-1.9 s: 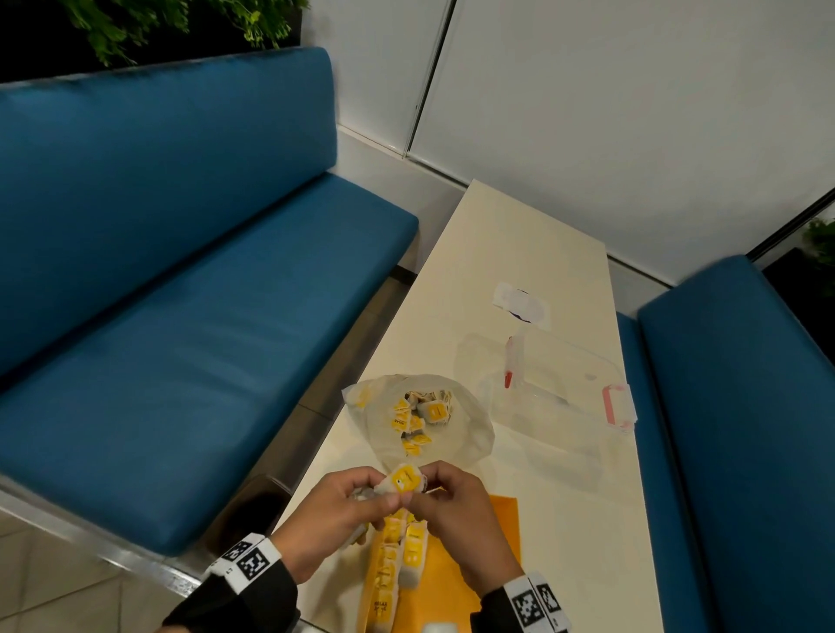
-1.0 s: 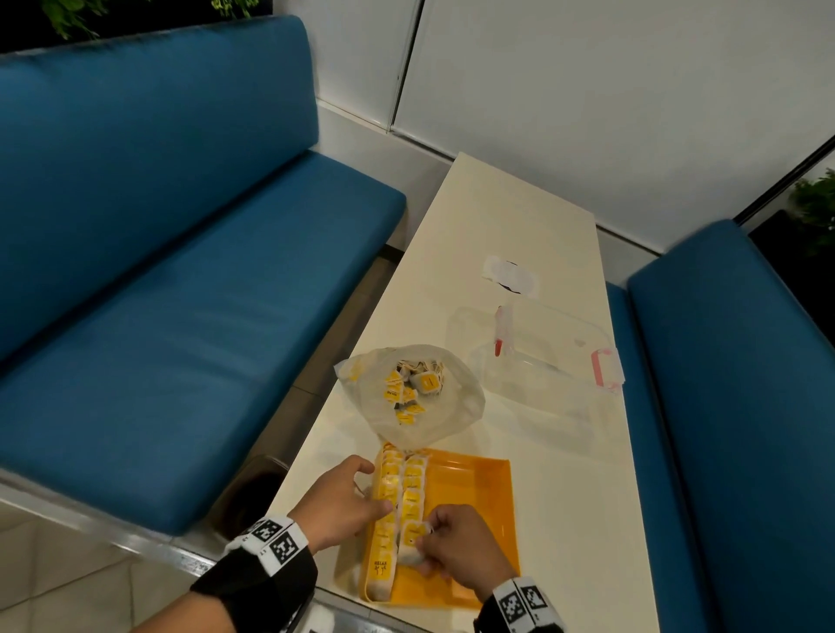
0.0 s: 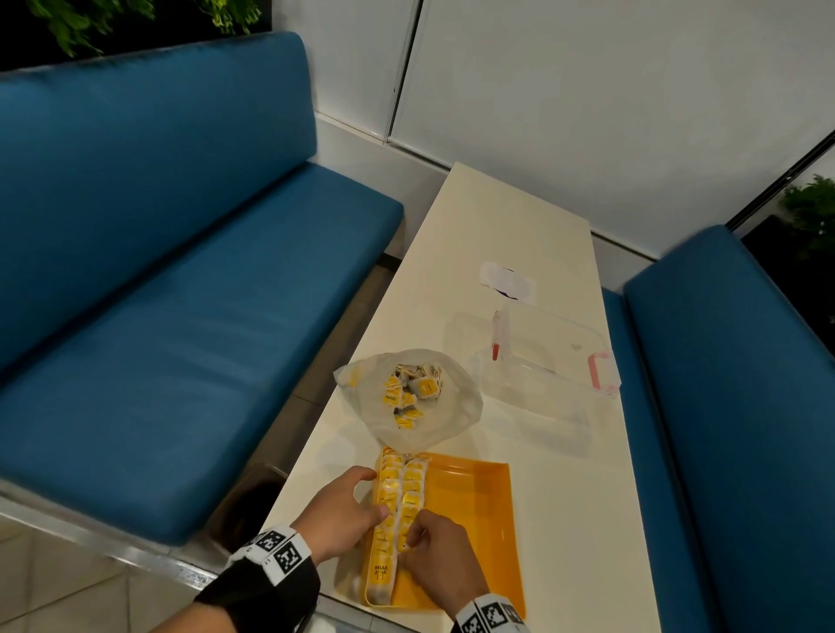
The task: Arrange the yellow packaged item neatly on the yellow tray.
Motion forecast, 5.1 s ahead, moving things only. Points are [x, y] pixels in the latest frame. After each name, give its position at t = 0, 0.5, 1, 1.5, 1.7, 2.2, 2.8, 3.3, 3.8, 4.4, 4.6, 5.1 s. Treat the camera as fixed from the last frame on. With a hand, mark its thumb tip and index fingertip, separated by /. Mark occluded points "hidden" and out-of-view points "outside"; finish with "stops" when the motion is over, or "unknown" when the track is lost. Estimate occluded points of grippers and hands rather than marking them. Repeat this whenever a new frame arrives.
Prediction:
yellow-tagged tea bag: hidden hidden hidden [369, 462] [389, 446] [409, 441] [419, 545] [411, 557] stops
small bunch of tea bags: hidden hidden [360, 486] [363, 479] [356, 491] [354, 498] hidden hidden hidden [342, 512] [354, 495] [371, 502]
left hand: [390, 502]/[381, 469] [382, 476]/[375, 479] [349, 415]/[393, 448] [371, 411]/[405, 430] [394, 457]/[396, 460] [390, 459]/[392, 450] [391, 505]/[377, 465] [389, 502]/[380, 466] [390, 503]/[381, 467] [358, 446]/[367, 475] [361, 436]/[377, 464] [375, 415]/[407, 437]
right hand: [398, 559]/[409, 549] [407, 534]/[413, 533] [366, 484]/[364, 474] [374, 464]/[373, 466] [402, 444]/[401, 445] [415, 443]/[418, 444] [425, 540]/[428, 536] [414, 550]/[421, 541] [411, 557]/[425, 537] [410, 531]/[421, 532] [403, 489]/[405, 487] [367, 482]/[373, 470]

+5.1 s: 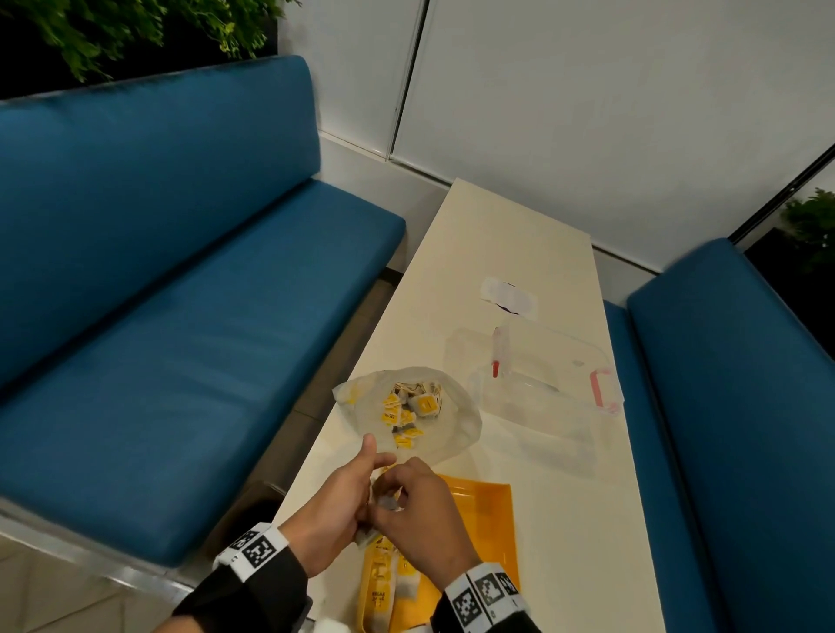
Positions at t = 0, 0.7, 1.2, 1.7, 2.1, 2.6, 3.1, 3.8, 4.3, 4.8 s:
yellow-tagged tea bag: [382, 500] [401, 467] [420, 495] [410, 597] [407, 590] [405, 582] [408, 592] stops
yellow-tagged tea bag: hidden hidden hidden hidden hidden hidden [363, 521] [370, 519] [389, 505] [402, 501]
small bunch of tea bags: [367, 526] hidden hidden hidden hidden [344, 559] hidden hidden hidden hidden
left hand: [371, 435]/[404, 458] [393, 473]/[399, 476] [393, 485]/[387, 492] [388, 530]/[373, 506] [388, 531]/[374, 505] [377, 487]/[366, 515] [358, 518]/[379, 484] [364, 517]/[392, 469] [376, 518]/[396, 496] [401, 505]/[397, 491]
right hand: [363, 505]/[368, 492] [403, 473]/[399, 469] [422, 498]/[427, 505] [414, 597]/[419, 589] [416, 581]/[419, 576] [414, 557]/[421, 555] [370, 531]/[377, 518] [373, 511]/[369, 509] [396, 500]/[407, 499] [409, 495]/[410, 497]

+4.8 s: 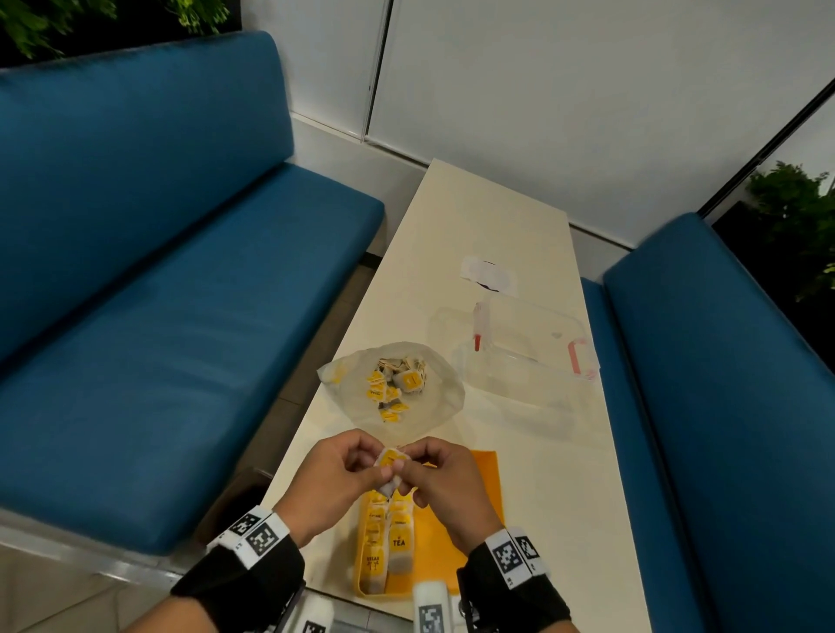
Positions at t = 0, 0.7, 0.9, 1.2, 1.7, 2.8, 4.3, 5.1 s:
translucent plastic bag: [394, 389] [394, 389] [394, 389] [394, 389] [394, 389] [395, 369] [397, 374] [401, 363]
yellow-tagged tea bag: [390, 469] [403, 567] [400, 566] [399, 555] [401, 556] [401, 556] [401, 556] hidden
left hand: [389, 473]/[385, 460] [376, 508]/[369, 482] [376, 509]/[369, 483] [376, 510]/[369, 482] [397, 418]/[396, 427] [406, 393]/[423, 361] [411, 388]/[418, 389] [431, 358]/[435, 364]
right hand: [397, 463]/[397, 464] [407, 562]/[410, 556] [406, 558]/[410, 551] [405, 549]/[410, 544] [440, 425]/[463, 427] [448, 366]/[444, 370] [456, 366]/[450, 373] [466, 358]/[458, 361]

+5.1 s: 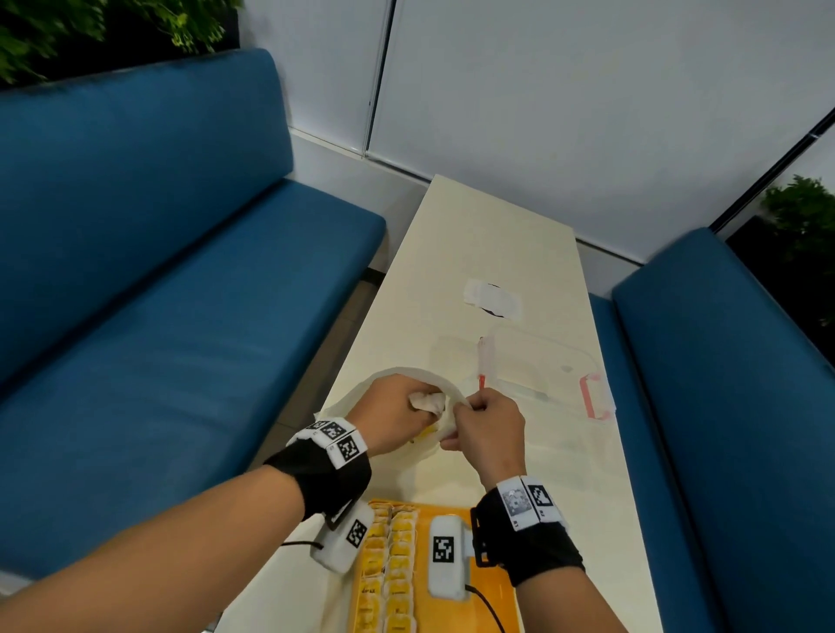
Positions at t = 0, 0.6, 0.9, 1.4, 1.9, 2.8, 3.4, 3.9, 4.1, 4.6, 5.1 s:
translucent plastic bag: [398, 415] [400, 435] stops
large bunch of tea bags: [428, 405] [404, 429] [389, 435] [344, 479] [335, 486] [328, 493] [328, 499] [345, 513] [337, 518] [324, 513] [326, 544]
yellow-tagged tea bag: hidden hidden hidden hidden hidden hidden hidden [391, 466] [390, 473] [410, 507] [425, 582]
left hand: [431, 410]/[435, 417] [392, 401]/[398, 397] [372, 409]/[387, 403] [334, 432]/[361, 437] [329, 452]/[353, 440] [328, 437]/[368, 440] [326, 446]/[353, 466] [352, 455]/[372, 470] [371, 496]/[372, 484] [352, 494]/[350, 480] [358, 522]/[353, 508]
right hand: [469, 412]/[461, 415] [457, 415]/[472, 401] [415, 435]/[419, 399] [359, 474]/[355, 445] [347, 477]/[343, 452] [336, 473]/[329, 459] [386, 447]/[386, 448] [388, 460]/[396, 463] [392, 466]/[410, 472] [410, 494]/[421, 496] [430, 575]/[416, 557]

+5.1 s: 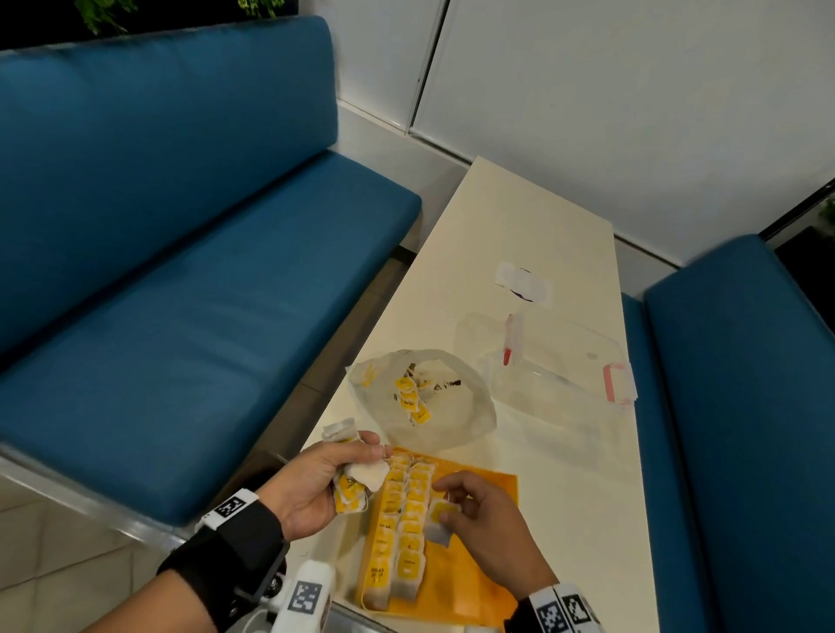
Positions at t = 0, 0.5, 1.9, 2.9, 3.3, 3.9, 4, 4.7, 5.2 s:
yellow tray: [442, 536] [442, 536] [442, 536] [442, 536] [442, 536] [442, 536] [442, 536] [440, 546] [417, 535]
large bunch of tea bags: [356, 471] [368, 497] [373, 512] [368, 498] [362, 483] [367, 492] [368, 494] [358, 500] [349, 482]
yellow-tagged tea bag: [440, 519] [410, 590] [405, 583] [404, 577] [404, 577] hidden hidden hidden hidden
yellow-tagged tea bag: hidden hidden hidden [388, 476] [417, 521] [411, 575] [408, 577] [376, 579] [376, 579]
left hand: [386, 456]/[382, 444] [404, 487]/[395, 472] [407, 499]/[400, 482] [408, 456]/[412, 466] [396, 454]/[399, 459] [402, 465]/[403, 468] [402, 466]/[404, 471] [395, 474]/[397, 480] [382, 447]/[387, 460]
right hand: [445, 515]/[433, 497] [420, 588]/[419, 582] [403, 585]/[405, 577] [402, 482]/[403, 477] [433, 524]/[437, 521] [406, 595]/[413, 574] [402, 605]/[417, 573] [483, 512]/[491, 507] [457, 492]/[461, 484]

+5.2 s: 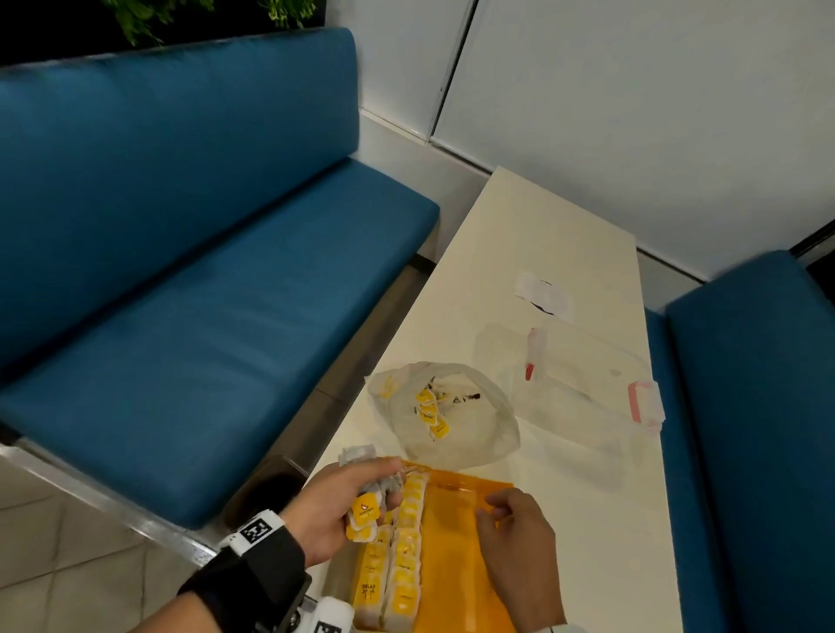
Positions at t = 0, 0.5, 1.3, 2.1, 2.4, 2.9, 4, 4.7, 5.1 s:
large bunch of tea bags: [369, 499] [386, 478] [384, 486] [351, 472] [359, 469] [356, 488] [345, 465] [376, 449] [364, 457]
yellow-tagged tea bag: hidden [386, 488] [413, 462] [456, 519] [449, 525] [431, 497] [428, 488] hidden hidden
yellow-tagged tea bag: hidden hidden hidden hidden hidden hidden hidden [397, 472] [429, 483]
left hand: [404, 464]/[408, 477] [393, 418]/[401, 449] [401, 426]/[416, 451] [375, 436]/[374, 456] [391, 469]/[371, 494] [378, 504]/[361, 510] [369, 418]/[368, 453] [375, 407]/[389, 426] [366, 414]/[380, 435]
right hand: [478, 513]/[483, 505] [381, 495]/[398, 485] [424, 462]/[422, 455] [465, 514]/[450, 494] [461, 520]/[451, 519] [442, 486]/[438, 489] [430, 483]/[436, 482] [410, 481]/[420, 483] [448, 492]/[443, 482]

